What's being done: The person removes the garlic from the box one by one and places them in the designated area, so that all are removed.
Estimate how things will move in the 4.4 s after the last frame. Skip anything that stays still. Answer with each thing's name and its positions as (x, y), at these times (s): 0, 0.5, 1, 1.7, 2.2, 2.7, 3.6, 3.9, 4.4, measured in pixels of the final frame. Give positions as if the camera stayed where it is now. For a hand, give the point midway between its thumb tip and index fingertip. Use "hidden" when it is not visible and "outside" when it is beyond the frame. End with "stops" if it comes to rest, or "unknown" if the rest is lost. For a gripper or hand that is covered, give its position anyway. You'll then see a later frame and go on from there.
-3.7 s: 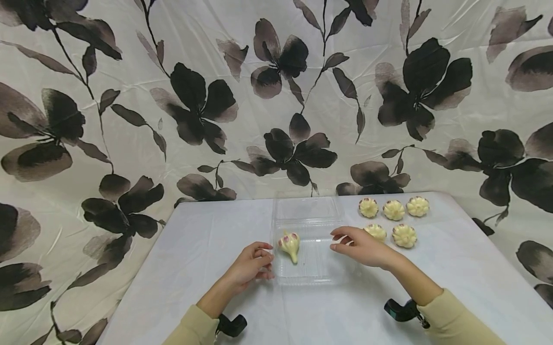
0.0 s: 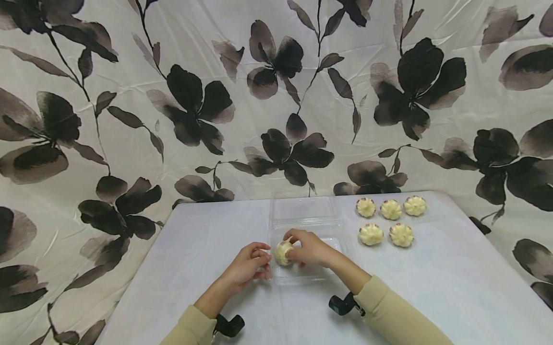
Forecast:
pale garlic bulb with purple marks and stem: (285, 252) (286, 256) (287, 259) (287, 255) (310, 248) (339, 242) (386, 227) (405, 218) hidden

